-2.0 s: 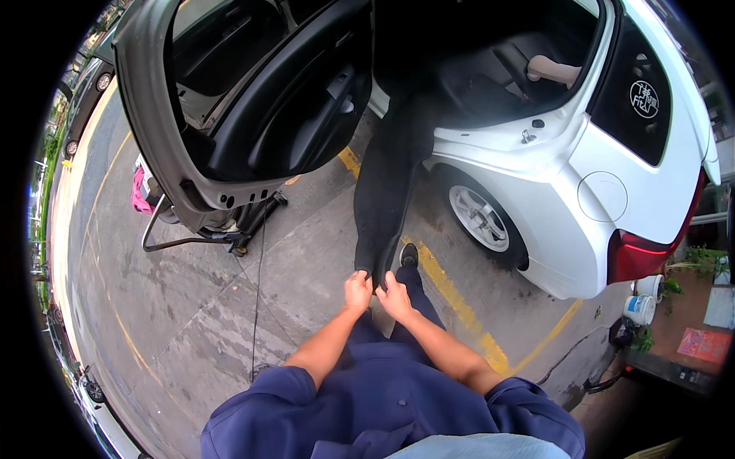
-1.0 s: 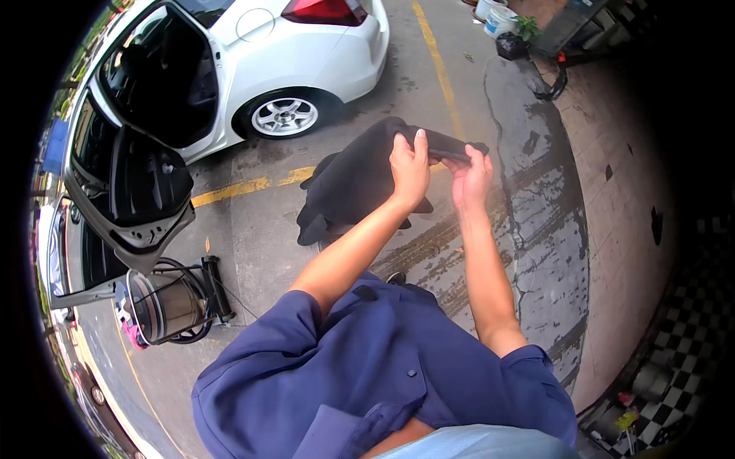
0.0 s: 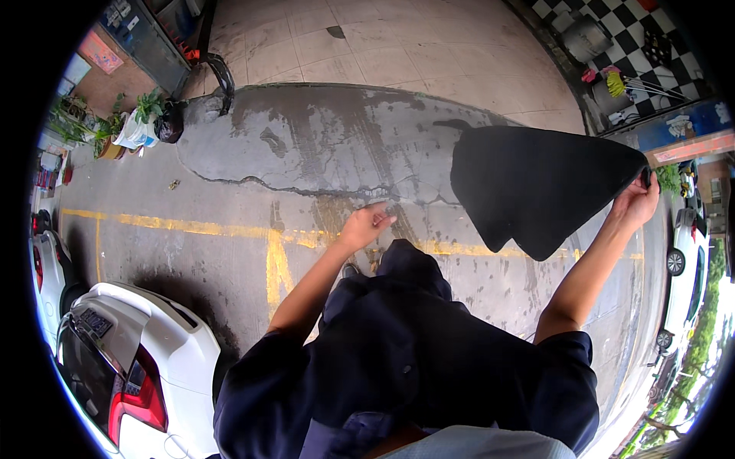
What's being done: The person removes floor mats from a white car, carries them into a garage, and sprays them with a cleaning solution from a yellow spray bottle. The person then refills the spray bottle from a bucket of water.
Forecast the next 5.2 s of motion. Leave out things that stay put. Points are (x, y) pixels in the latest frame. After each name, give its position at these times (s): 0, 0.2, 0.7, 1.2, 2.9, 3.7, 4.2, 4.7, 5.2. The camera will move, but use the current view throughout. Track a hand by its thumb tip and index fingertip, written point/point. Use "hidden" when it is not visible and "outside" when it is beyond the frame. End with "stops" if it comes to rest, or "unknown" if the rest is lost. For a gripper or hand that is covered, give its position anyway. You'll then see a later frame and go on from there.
large black floor mat: (534, 184) (545, 168) (561, 98) (560, 20) outside outside outside (446, 9) (446, 9)
left hand: (392, 221)/(385, 208) (415, 142)/(412, 134) (317, 124)/(316, 130) outside outside outside outside outside outside
right hand: (652, 176)/(648, 170) (657, 151)/(653, 148) (637, 75)/(640, 84) (625, 8)/(626, 13) outside outside outside outside outside

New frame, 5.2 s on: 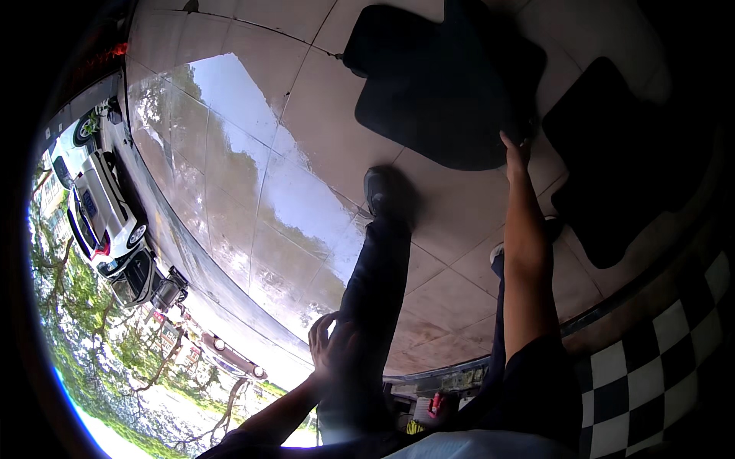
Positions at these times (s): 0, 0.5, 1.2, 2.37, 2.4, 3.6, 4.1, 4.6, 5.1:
small black floor mat: (442, 86) (565, 113) (590, 5) stops
left hand: (354, 337)/(348, 324) (342, 326)/(335, 317) (171, 303)/(171, 299) unknown
right hand: (502, 132)/(523, 138) (653, 64)/(671, 61) (463, 410)/(499, 371) unknown

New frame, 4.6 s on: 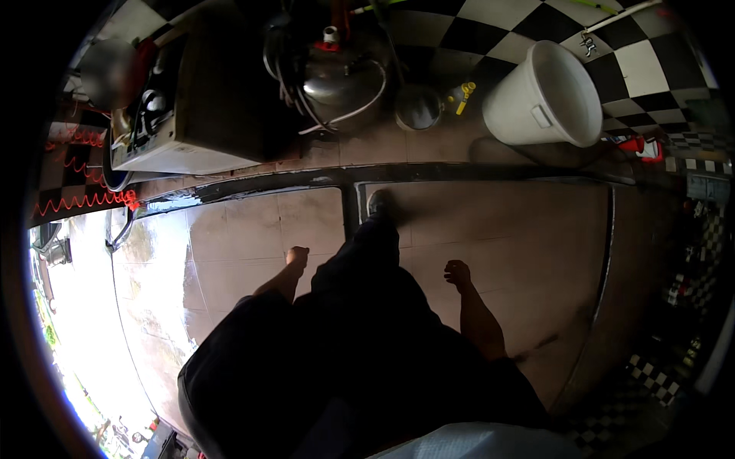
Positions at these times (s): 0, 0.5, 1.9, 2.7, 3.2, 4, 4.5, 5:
yellow and white pump spray bottle: (461, 99) (461, 99) (424, 159) (234, 413) (229, 450) outside outside outside
left hand: (306, 256)/(308, 258) (359, 174)/(358, 176) (387, 309)/(387, 310) (248, 429)/(242, 427) outside (325, 443)/(327, 441) outside outside
right hand: (447, 263)/(447, 262) (483, 137)/(482, 138) (426, 163)/(427, 151) (250, 377)/(247, 370) (230, 424)/(228, 420) outside/(252, 454) outside (282, 458)/(280, 454)

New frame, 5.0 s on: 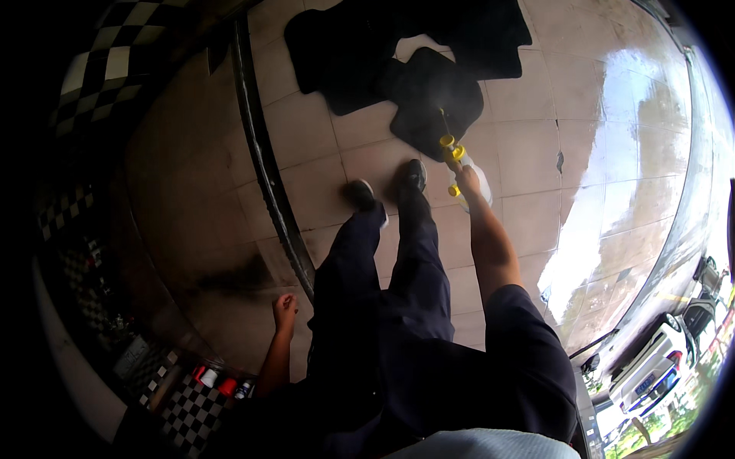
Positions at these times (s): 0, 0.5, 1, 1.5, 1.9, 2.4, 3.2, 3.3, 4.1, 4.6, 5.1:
yellow and white pump spray bottle: (465, 174) (474, 207) (443, 152) (380, 90) (373, 80) (424, 75) (483, 153) (484, 160) (484, 175) (484, 175) hidden
left hand: (294, 296)/(293, 295) (297, 257)/(297, 256) (290, 260)/(290, 260) (292, 272)/(292, 274) (289, 273)/(290, 273) (283, 262)/(284, 264) (281, 257)/(281, 257) (282, 256)/(282, 256) (345, 186)/(341, 184) (550, 257)/(547, 249) (614, 249)/(613, 245)
right hand: (455, 163)/(459, 173) (470, 196)/(472, 207) (430, 146)/(439, 157) (368, 87)/(381, 95) (366, 76)/(379, 83) (424, 60)/(427, 70) (482, 152)/(481, 160) (482, 166)/(482, 167) (400, 356)/(399, 357) (521, 354)/(522, 351) (553, 369)/(551, 367)

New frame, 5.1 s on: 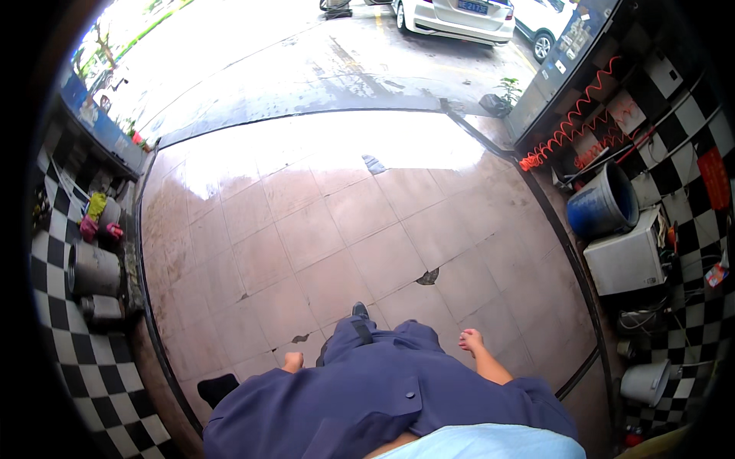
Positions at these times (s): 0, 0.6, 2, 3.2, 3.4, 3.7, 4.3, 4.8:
left hand: (302, 359)/(301, 355) (348, 164)/(345, 167) (421, 51)/(421, 52) (492, 37)/(491, 38) (498, 38)/(497, 38) (529, 29)/(528, 30) (516, 30)/(516, 30) (508, 11)/(505, 10)
right hand: (461, 334)/(463, 331) (463, 190)/(463, 190) (479, 37)/(478, 38) (539, 32)/(539, 33) (547, 37)/(545, 37) (544, 56)/(544, 59) (547, 28)/(547, 29) (538, 35)/(538, 36)

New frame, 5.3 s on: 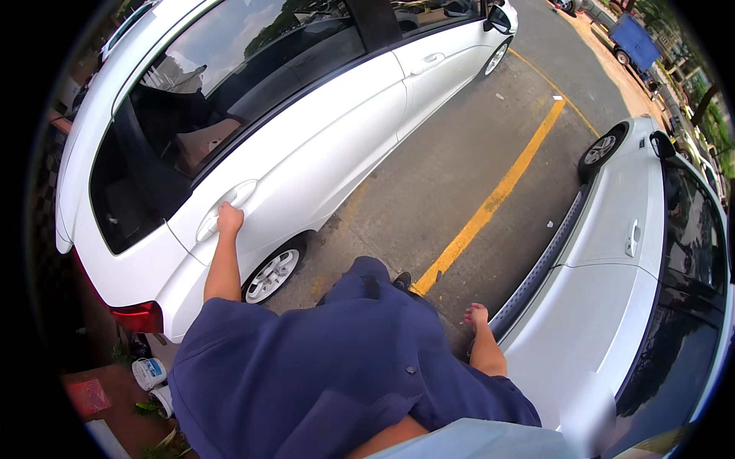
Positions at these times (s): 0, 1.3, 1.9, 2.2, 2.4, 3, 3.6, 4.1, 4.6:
white car rear right door: (281, 132) (384, 182) (453, 166) (477, 192) (472, 185) (442, 164) (421, 167) (402, 180) (369, 189)
white car front right door: (442, 57) (412, 44) (456, 63) (493, 83) (558, 86) (569, 96) (556, 92) stops
left hand: (236, 212)/(228, 208) (469, 285)/(459, 288) (497, 247)/(489, 254) (501, 257)/(490, 265) (496, 250)/(484, 261) (485, 258)/(476, 271) (493, 269)/(489, 286) (521, 246)/(522, 256) (496, 212)/(493, 224)
right hand: (470, 308)/(471, 303) (422, 70)/(418, 70) (488, 96)/(483, 90) (535, 117)/(530, 108) (580, 124)/(581, 122) (627, 132)/(622, 129) (595, 170)/(590, 172) (511, 90)/(511, 93) (445, 76)/(447, 77)

